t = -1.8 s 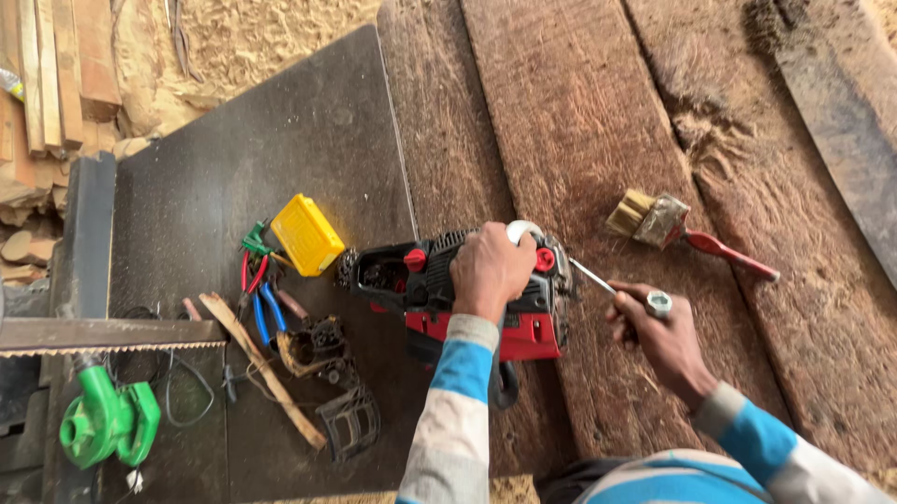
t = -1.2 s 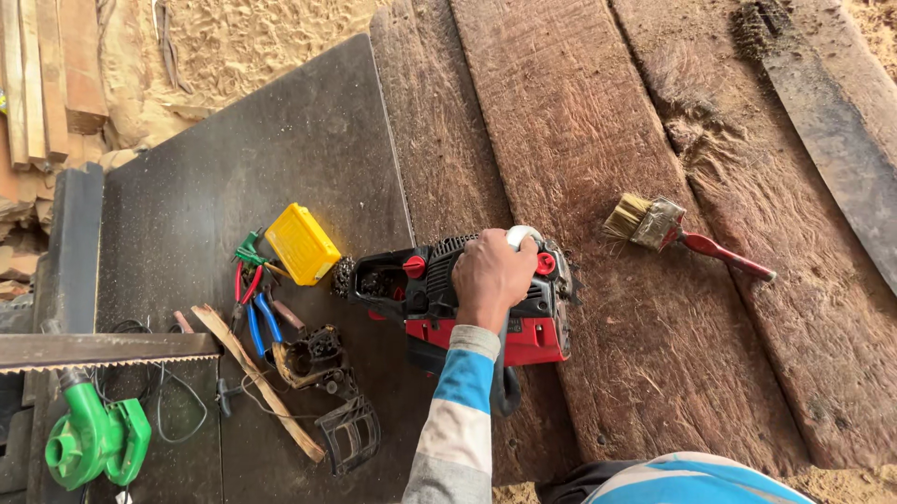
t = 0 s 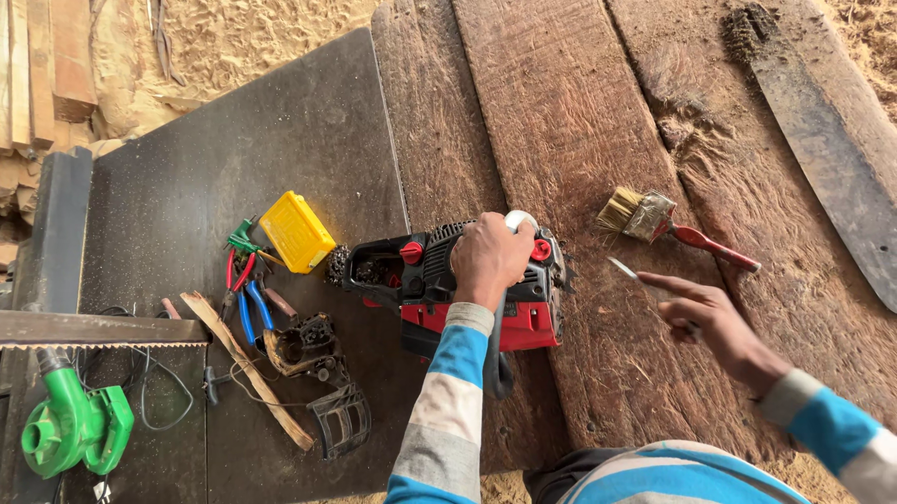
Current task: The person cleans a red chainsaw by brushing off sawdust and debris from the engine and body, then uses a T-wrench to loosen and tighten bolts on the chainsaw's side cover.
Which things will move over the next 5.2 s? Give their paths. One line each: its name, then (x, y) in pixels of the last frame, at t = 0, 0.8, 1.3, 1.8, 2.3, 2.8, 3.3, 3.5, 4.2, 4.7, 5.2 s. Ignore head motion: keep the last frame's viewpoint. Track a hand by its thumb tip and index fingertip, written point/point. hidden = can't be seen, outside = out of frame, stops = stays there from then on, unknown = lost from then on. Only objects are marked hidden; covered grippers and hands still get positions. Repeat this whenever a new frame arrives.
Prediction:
metal T-wrench: (655, 291) (590, 268) (602, 284) (620, 310) (608, 311) (606, 293) (605, 306) (608, 281) (599, 286) (607, 303) (602, 279)
red and black chainsaw body: (451, 288) (455, 290) (456, 293) (465, 300) (475, 308) stops
left hand: (525, 223)/(508, 235) (529, 226)/(512, 239) (531, 229)/(516, 239) (539, 234)/(519, 242) (538, 234)/(523, 247) (538, 235)/(523, 248) (547, 236)/(526, 247) (546, 237)/(526, 246) stops
right hand: (663, 308)/(642, 275) (630, 302)/(600, 273) (631, 305)/(602, 281) (644, 304)/(609, 289) (638, 325)/(608, 294) (632, 324)/(604, 291) (635, 325)/(607, 289) (640, 320)/(606, 284) (633, 326)/(603, 292) (640, 327)/(606, 295) (637, 314)/(606, 287)

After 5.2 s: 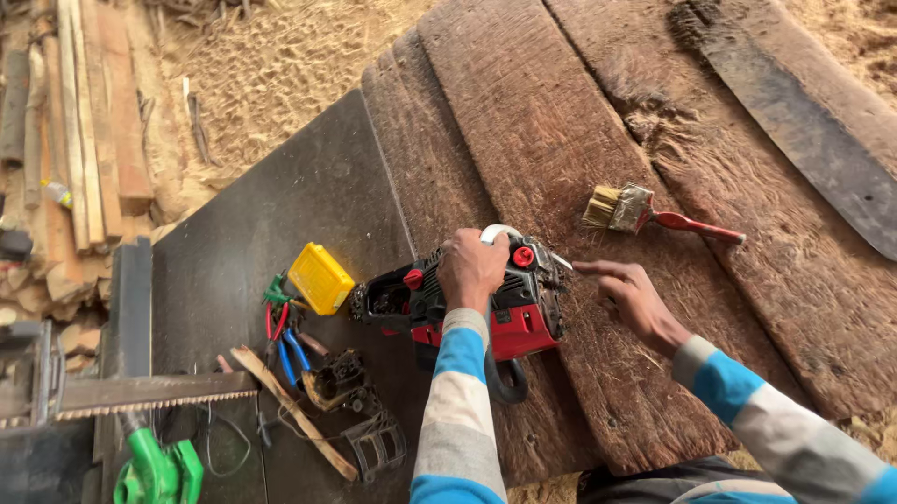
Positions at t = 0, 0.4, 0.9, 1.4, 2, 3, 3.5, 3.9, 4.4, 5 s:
metal T-wrench: (569, 266) (577, 282) (578, 277) (575, 276) (595, 278) (612, 285) (609, 277) stops
right hand: (604, 293)/(576, 273) (613, 300)/(581, 277) (615, 302)/(583, 277) (613, 294)/(582, 271) (608, 281)/(579, 269) (618, 282)/(612, 287) (619, 274)/(613, 283) (617, 278)/(616, 286) stops

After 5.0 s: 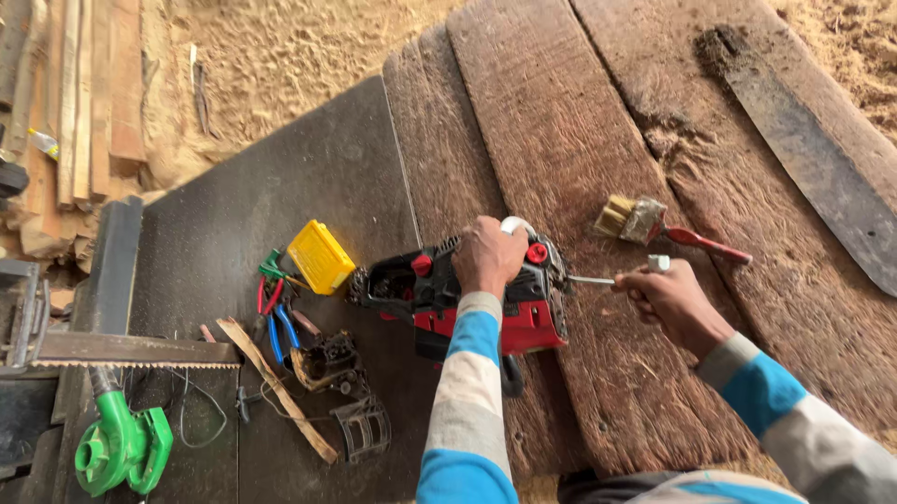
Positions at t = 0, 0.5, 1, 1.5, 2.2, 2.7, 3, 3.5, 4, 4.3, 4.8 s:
metal T-wrench: (617, 281) (618, 281) (615, 284) (612, 278) (611, 288) (617, 297) (612, 299) (597, 304) (612, 297) (602, 281) (612, 280)
right hand: (623, 285)/(622, 293) (622, 287)/(622, 295) (619, 284)/(621, 292) (613, 273)/(616, 284) (617, 285)/(616, 295) (620, 294)/(621, 301) (620, 307)/(615, 314) (623, 330)/(604, 302) (620, 294)/(617, 298) (610, 282)/(614, 284) (622, 273)/(618, 269)

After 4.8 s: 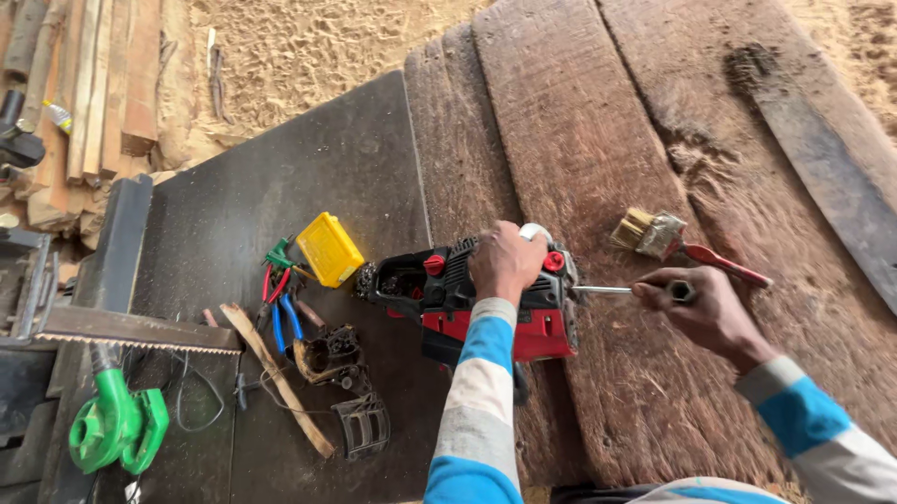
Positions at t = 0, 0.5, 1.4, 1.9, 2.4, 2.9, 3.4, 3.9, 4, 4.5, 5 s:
metal T-wrench: (632, 291) (647, 286) (626, 296) (624, 281) (625, 299) (626, 304) (592, 276) (589, 283) (593, 285) (608, 249) (578, 241)
right hand: (645, 284)/(639, 279) (651, 293)/(646, 299) (635, 300)/(628, 297) (634, 293)/(629, 294) (635, 305)/(630, 305) (635, 308)/(627, 304) (596, 280)/(597, 286) (593, 288)/(592, 292) (593, 285)/(591, 289) (610, 266)/(632, 274) (581, 240)/(596, 235)

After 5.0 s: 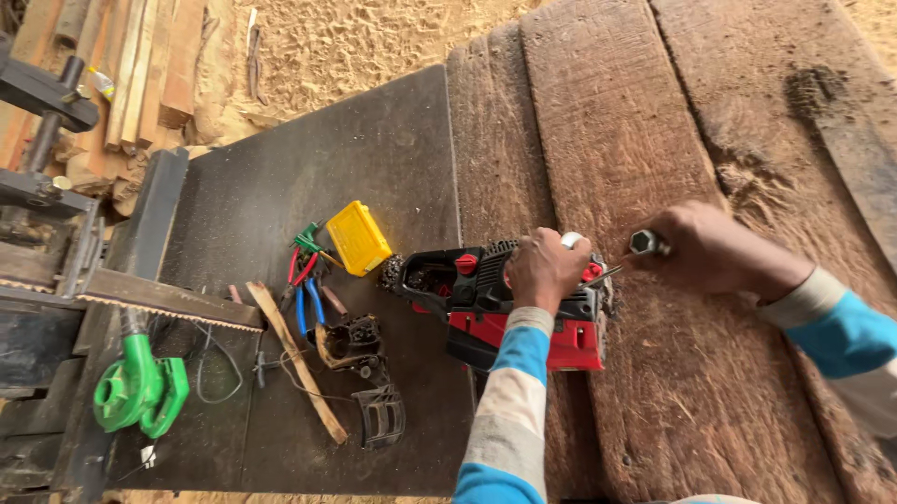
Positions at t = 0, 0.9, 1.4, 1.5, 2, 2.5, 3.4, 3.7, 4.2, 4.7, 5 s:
metal T-wrench: (622, 263) (591, 241) (595, 235) (592, 238) (603, 229) (581, 209) (633, 237) (650, 270) (673, 310) stops
left hand: (578, 241)/(559, 254) (590, 231)/(553, 257) (559, 215)/(554, 250) (558, 214)/(557, 252) (561, 210)/(556, 244) (557, 207)/(557, 248) (536, 203)/(548, 248) (543, 208)/(553, 254) (545, 211)/(555, 260) stops
right hand: (627, 263)/(642, 259) (589, 241)/(586, 246) (611, 220)/(613, 220) (628, 218)/(622, 214) (619, 229)/(621, 219) (599, 209)/(595, 207) (694, 247)/(684, 237) (681, 279)/(669, 276) (684, 317)/(674, 316) (669, 319)/(663, 310) (680, 314)/(678, 305)

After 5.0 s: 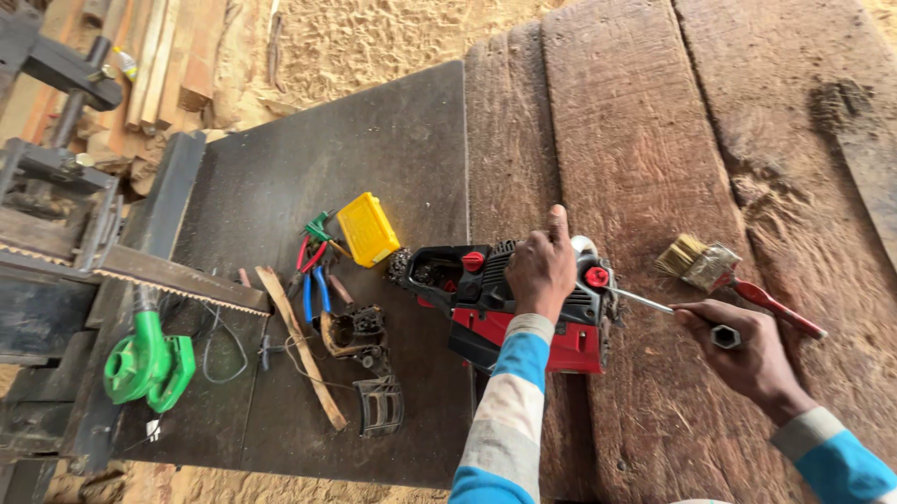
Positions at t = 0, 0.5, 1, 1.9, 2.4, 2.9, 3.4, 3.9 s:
metal T-wrench: (670, 311) (662, 297) (692, 310) (721, 254) stops
red-handled paintbrush: (732, 280) (732, 280) (732, 280) (727, 275) (706, 271) (651, 236) (592, 260) (600, 280)
left hand: (558, 210)/(554, 247) (557, 213)/(555, 257) (561, 212)/(550, 253) (572, 212)/(563, 244) (583, 213)/(564, 239) (645, 281)/(613, 211) (564, 217)/(544, 172) (560, 217)/(544, 184)
right hand: (683, 319)/(682, 310) (680, 304)/(674, 303) (705, 318)/(697, 317) (759, 311)/(758, 300) (757, 298)/(752, 283) (698, 226)/(687, 211) (598, 267)/(594, 235) (603, 291)/(597, 270)

